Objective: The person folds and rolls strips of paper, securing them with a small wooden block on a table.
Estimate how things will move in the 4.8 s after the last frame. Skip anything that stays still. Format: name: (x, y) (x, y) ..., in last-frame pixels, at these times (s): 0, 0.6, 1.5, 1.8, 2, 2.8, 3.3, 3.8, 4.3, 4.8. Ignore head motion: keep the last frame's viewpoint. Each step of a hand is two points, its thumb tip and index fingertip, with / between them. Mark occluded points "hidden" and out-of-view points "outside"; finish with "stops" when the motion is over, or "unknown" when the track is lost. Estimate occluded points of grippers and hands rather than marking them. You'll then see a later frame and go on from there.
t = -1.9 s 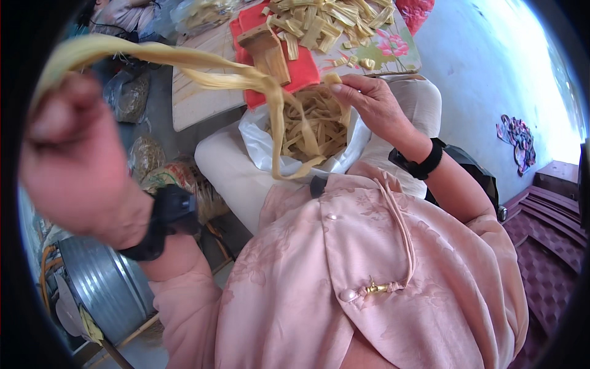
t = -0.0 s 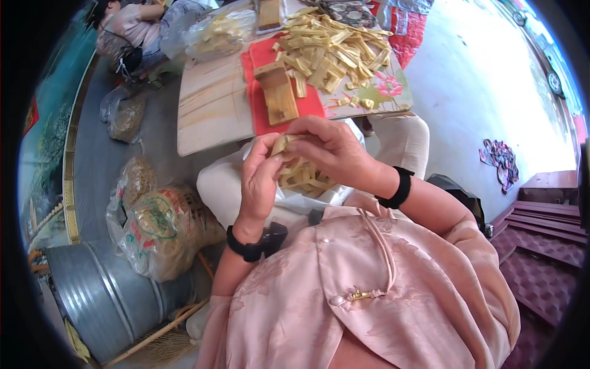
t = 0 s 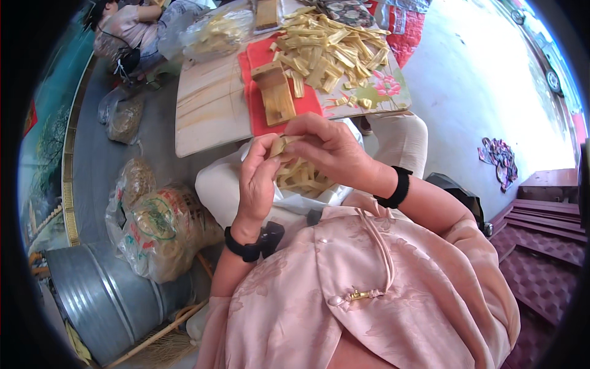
long pale yellow strip: (279, 146) (284, 123) (289, 138) (280, 144) (276, 129) (295, 101) (268, 149) (272, 139) (273, 141) (290, 126)
left hand: (276, 154)/(283, 136) (276, 137)/(276, 120) (285, 160)/(288, 143) (272, 145)/(273, 139) (273, 128)/(272, 123) (262, 122)/(258, 118) (274, 135)/(288, 136) (265, 141)/(269, 123) (269, 132)/(274, 127) (271, 133)/(272, 127)
right hand: (294, 146)/(292, 141) (294, 132)/(296, 123) (289, 147)/(295, 155) (283, 156)/(292, 157) (286, 131)/(290, 135) (300, 104)/(304, 105) (274, 154)/(272, 155) (277, 126)/(282, 137) (282, 143)/(277, 147) (313, 89)/(309, 106)

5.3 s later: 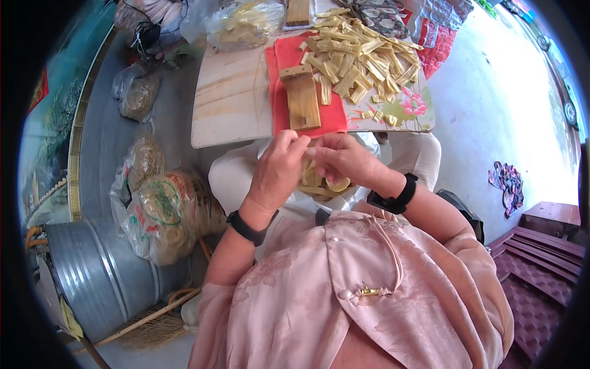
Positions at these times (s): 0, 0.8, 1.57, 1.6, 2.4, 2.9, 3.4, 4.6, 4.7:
long pale yellow strip: (309, 152) (294, 104) (279, 149) (278, 156) (288, 144) (291, 146) (303, 132) (298, 99) (298, 99)
left hand: (298, 152)/(306, 138) (286, 108)/(289, 104) (293, 157)/(304, 152) (292, 157)/(308, 151) (284, 146)/(288, 132) (286, 143)/(289, 135) (277, 135)/(277, 127) (285, 100)/(288, 99) (286, 104)/(287, 104)
right hand: (310, 150)/(318, 160) (311, 102)/(319, 110) (297, 155)/(296, 147) (293, 164)/(291, 155) (298, 144)/(301, 146) (301, 155)/(292, 155) (331, 116)/(330, 126) (312, 96)/(317, 102) (311, 95)/(316, 100)

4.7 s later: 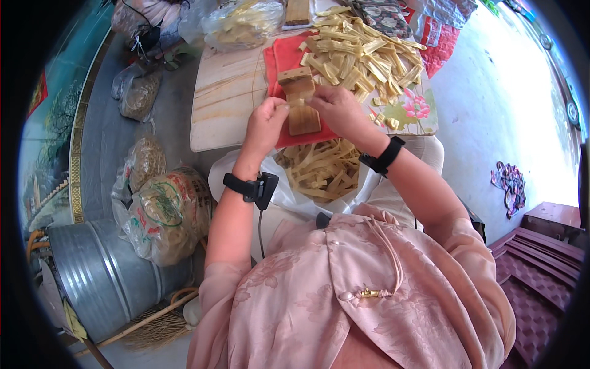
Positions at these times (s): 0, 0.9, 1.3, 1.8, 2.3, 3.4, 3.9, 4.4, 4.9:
long pale yellow strip: (298, 102) (299, 147) (291, 152) (297, 149) (305, 135) (300, 117) (307, 116) (291, 157) (298, 160)
left hand: (286, 107)/(287, 106) (312, 168)/(318, 161) (290, 152)/(293, 142) (293, 144)/(297, 132) (275, 138)/(278, 138) (285, 118)/(290, 117) (281, 121)/(279, 121) (301, 153)/(311, 154) (288, 154)/(295, 139)
right hand: (311, 99)/(316, 103) (299, 147)/(306, 150) (301, 145)/(310, 151) (306, 154)/(299, 156) (353, 101)/(337, 127) (318, 116)/(322, 125) (322, 112)/(326, 114) (299, 160)/(294, 166) (301, 146)/(301, 158)

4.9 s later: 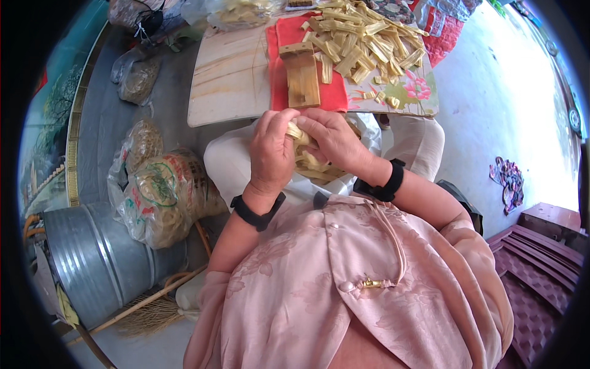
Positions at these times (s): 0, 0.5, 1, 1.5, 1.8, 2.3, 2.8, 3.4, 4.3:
long pale yellow strip: (296, 133) (298, 125) (355, 76) (311, 134) (289, 131) (297, 82) (316, 86) (287, 134) (295, 122)
left hand: (286, 127)/(294, 111) (287, 115)/(295, 112) (225, 100)/(222, 94) (307, 140)/(307, 128) (291, 123)/(282, 121) (288, 84)/(288, 82) (277, 102)/(284, 98) (292, 129)/(318, 136) (291, 116)/(296, 112)
right hand: (300, 118)/(300, 132) (305, 131)/(296, 138) (373, 78)/(360, 93) (312, 134)/(319, 137) (295, 139)/(304, 140) (312, 81)/(320, 90) (323, 87)/(328, 97) (305, 140)/(303, 131) (305, 128)/(312, 124)

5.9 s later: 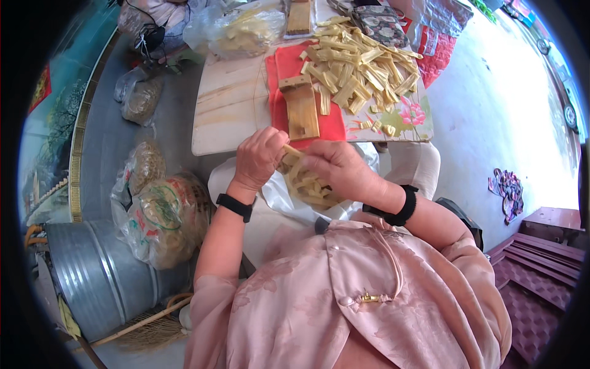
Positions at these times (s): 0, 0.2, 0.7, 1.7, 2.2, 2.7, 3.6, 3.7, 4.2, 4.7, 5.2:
long pale yellow strip: (291, 150) (302, 121) (304, 118) (302, 157) (307, 170) (301, 148) (301, 168) (294, 167) (299, 117) (316, 127) (291, 158)
left hand: (287, 143)/(285, 136) (290, 125)/(293, 122) (287, 115)/(286, 115) (296, 167)/(300, 154) (297, 173)/(308, 161) (303, 156)/(299, 151) (292, 162)/(295, 155) (288, 158)/(289, 152) (288, 119)/(289, 119) (283, 140)/(280, 138) (297, 172)/(304, 171)
right hand: (304, 161)/(309, 164) (320, 123)/(323, 127) (318, 115)/(324, 122) (304, 153)/(306, 157) (312, 172)/(317, 160) (312, 148)/(305, 153) (304, 172)/(310, 171) (300, 173)/(305, 170) (314, 117)/(323, 121) (321, 129)/(326, 127) (298, 161)/(294, 171)

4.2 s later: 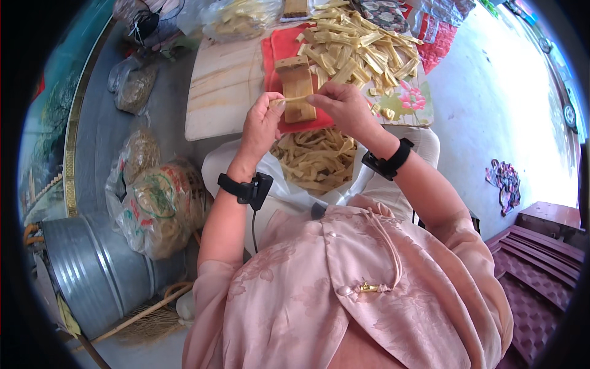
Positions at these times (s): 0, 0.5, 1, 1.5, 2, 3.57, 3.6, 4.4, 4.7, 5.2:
long pale yellow strip: (295, 99) (313, 109) (287, 140) (293, 149) (292, 139) (294, 102) (294, 100) (280, 150) (295, 139) (286, 141)
left hand: (284, 100)/(285, 100) (278, 123)/(276, 120) (293, 154)/(300, 153) (285, 141)/(290, 129) (287, 132)/(294, 129) (281, 103)/(285, 99) (281, 102)/(283, 98) (295, 148)/(312, 150) (304, 147)/(309, 151) (277, 142)/(289, 124)
right hand: (311, 99)/(320, 103) (318, 111)/(323, 109) (294, 143)/(290, 153) (295, 139)/(297, 145) (306, 147)/(300, 154) (314, 103)/(316, 109) (313, 101)/(317, 108) (291, 157)/(289, 146) (295, 149)/(299, 154) (293, 145)/(293, 153)

